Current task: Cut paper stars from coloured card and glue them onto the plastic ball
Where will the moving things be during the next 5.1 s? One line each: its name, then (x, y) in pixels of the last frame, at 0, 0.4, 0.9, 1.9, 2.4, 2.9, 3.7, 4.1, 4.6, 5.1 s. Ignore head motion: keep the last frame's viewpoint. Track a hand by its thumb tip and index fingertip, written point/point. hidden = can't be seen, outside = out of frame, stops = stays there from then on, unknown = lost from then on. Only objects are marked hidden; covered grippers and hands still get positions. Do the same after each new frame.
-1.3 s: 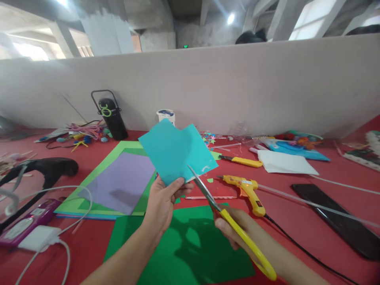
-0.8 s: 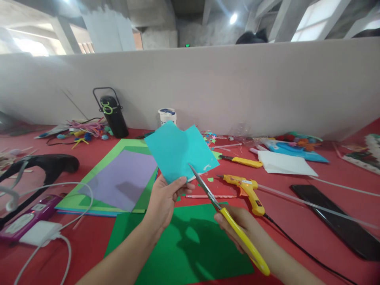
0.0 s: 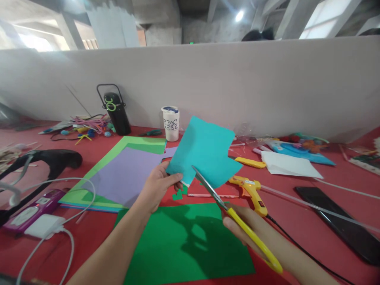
yellow-handled scissors: (233, 215) (234, 215) (232, 217) (237, 219) (235, 235) (226, 214) (217, 193) (227, 192) (234, 217) (228, 223)
large turquoise card sheet: (205, 152) (204, 152) (209, 161) (221, 178) (218, 196) (212, 236) (215, 238) (211, 228) (215, 239) (215, 239)
small turquoise card piece: hidden hidden hidden (193, 186) (193, 204) (182, 224) (200, 219) (200, 208) (178, 172) (187, 180)
left hand: (186, 174)/(182, 171) (185, 168)/(181, 173) (186, 171)/(180, 181) (197, 182)/(191, 191) (202, 200)/(196, 208) (190, 223)/(190, 224) (201, 232)/(195, 232) (206, 209)/(200, 205) (177, 177)/(179, 176) (190, 190)/(186, 190)
right hand: (216, 215)/(234, 230) (218, 210)/(234, 228) (215, 219)/(232, 231) (218, 220)/(234, 237) (212, 229)/(228, 248) unknown

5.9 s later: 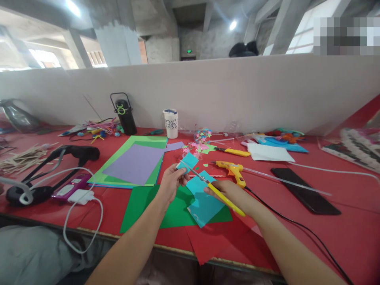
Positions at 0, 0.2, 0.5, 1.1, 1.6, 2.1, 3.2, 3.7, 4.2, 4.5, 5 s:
yellow-handled scissors: (213, 188) (212, 187) (212, 186) (212, 168) (217, 172) (221, 184) (216, 185) (216, 186) stops
small turquoise card piece: (188, 163) (190, 165) (190, 171) (204, 180) (194, 163) (188, 158) stops
left hand: (188, 169)/(185, 172) (189, 171)/(186, 174) (190, 172)/(187, 175) (208, 189)/(204, 188) (197, 165)/(193, 168) (189, 162)/(188, 165) (191, 162)/(188, 167) (190, 163)/(188, 167) (190, 163)/(188, 166) (190, 163)/(188, 166) (188, 160)/(186, 163)
right hand: (201, 190)/(215, 198) (203, 192)/(214, 196) (202, 190)/(217, 195) (205, 176)/(213, 179) (207, 179)/(219, 183) (211, 185)/(219, 199) (206, 181)/(217, 198) (207, 183)/(216, 198) (207, 184)/(215, 200) (207, 183)/(215, 200) (209, 188)/(219, 199)

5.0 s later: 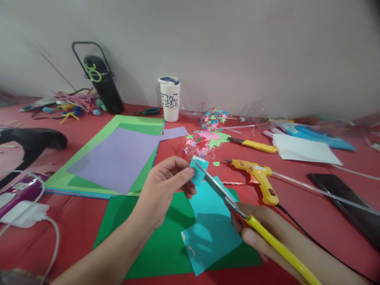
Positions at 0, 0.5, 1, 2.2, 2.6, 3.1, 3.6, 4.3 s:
yellow-handled scissors: (251, 221) (251, 219) (252, 221) (244, 224) (248, 226) (254, 210) (271, 190) (270, 194)
small turquoise card piece: (198, 169) (200, 172) (202, 175) (202, 175) (204, 177) (232, 235) (233, 206) (229, 198)
left hand: (196, 169)/(192, 175) (197, 171)/(192, 175) (198, 174)/(193, 178) (201, 175)/(193, 183) (201, 175)/(192, 183) (223, 232)/(226, 234) (245, 200)/(230, 199) (226, 186)/(218, 193)
right hand: (235, 230)/(246, 239) (241, 228)/(248, 235) (241, 233)/(245, 244) (232, 228)/(239, 245) (231, 228)/(245, 243) (227, 217)/(237, 228) (240, 192)/(243, 202) (243, 196)/(253, 215)

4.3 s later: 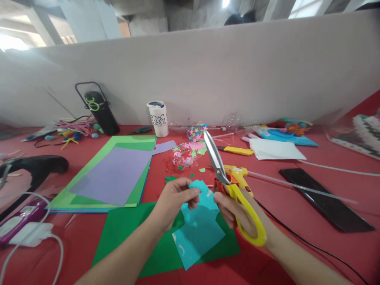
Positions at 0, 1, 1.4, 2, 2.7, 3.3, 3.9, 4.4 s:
yellow-handled scissors: (232, 188) (219, 209) stops
small turquoise card piece: (204, 196) (175, 169) stops
left hand: (200, 187)/(195, 193) (179, 170)/(179, 174) stops
right hand: (212, 192)/(224, 207) (206, 215)/(217, 223) (206, 214)/(217, 225) (206, 216)/(216, 224) (204, 213)/(219, 226) (204, 213)/(219, 225) (205, 215)/(221, 226) (206, 215)/(220, 224)

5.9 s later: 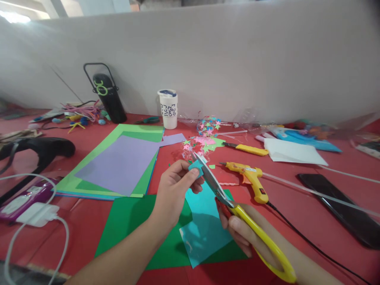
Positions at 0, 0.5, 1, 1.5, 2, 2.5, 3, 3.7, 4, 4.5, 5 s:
yellow-handled scissors: (237, 212) (238, 213) (237, 213) (237, 213) (259, 192) (262, 192) (259, 190) (256, 195) (242, 209) (241, 214) (241, 214)
small turquoise card piece: (196, 168) (195, 169) (196, 170) (196, 169) (210, 190) (225, 202) (224, 200) (221, 192) (194, 160) stops
left hand: (199, 169)/(193, 176) (199, 168)/(194, 175) (200, 169)/(194, 178) (200, 168)/(194, 176) (216, 184)/(210, 190) (231, 200)/(224, 203) (233, 205)/(224, 206) (220, 188)/(216, 191) (195, 165)/(195, 173) stops
right hand: (227, 216)/(228, 229) (228, 219)/(231, 228) (224, 215)/(226, 231) (225, 211)/(233, 229) (228, 197)/(231, 208) (236, 199)/(236, 206) (234, 198)/(236, 205) (232, 197)/(240, 212) (227, 219)/(235, 223) (229, 220)/(239, 230) (227, 220)/(238, 231)

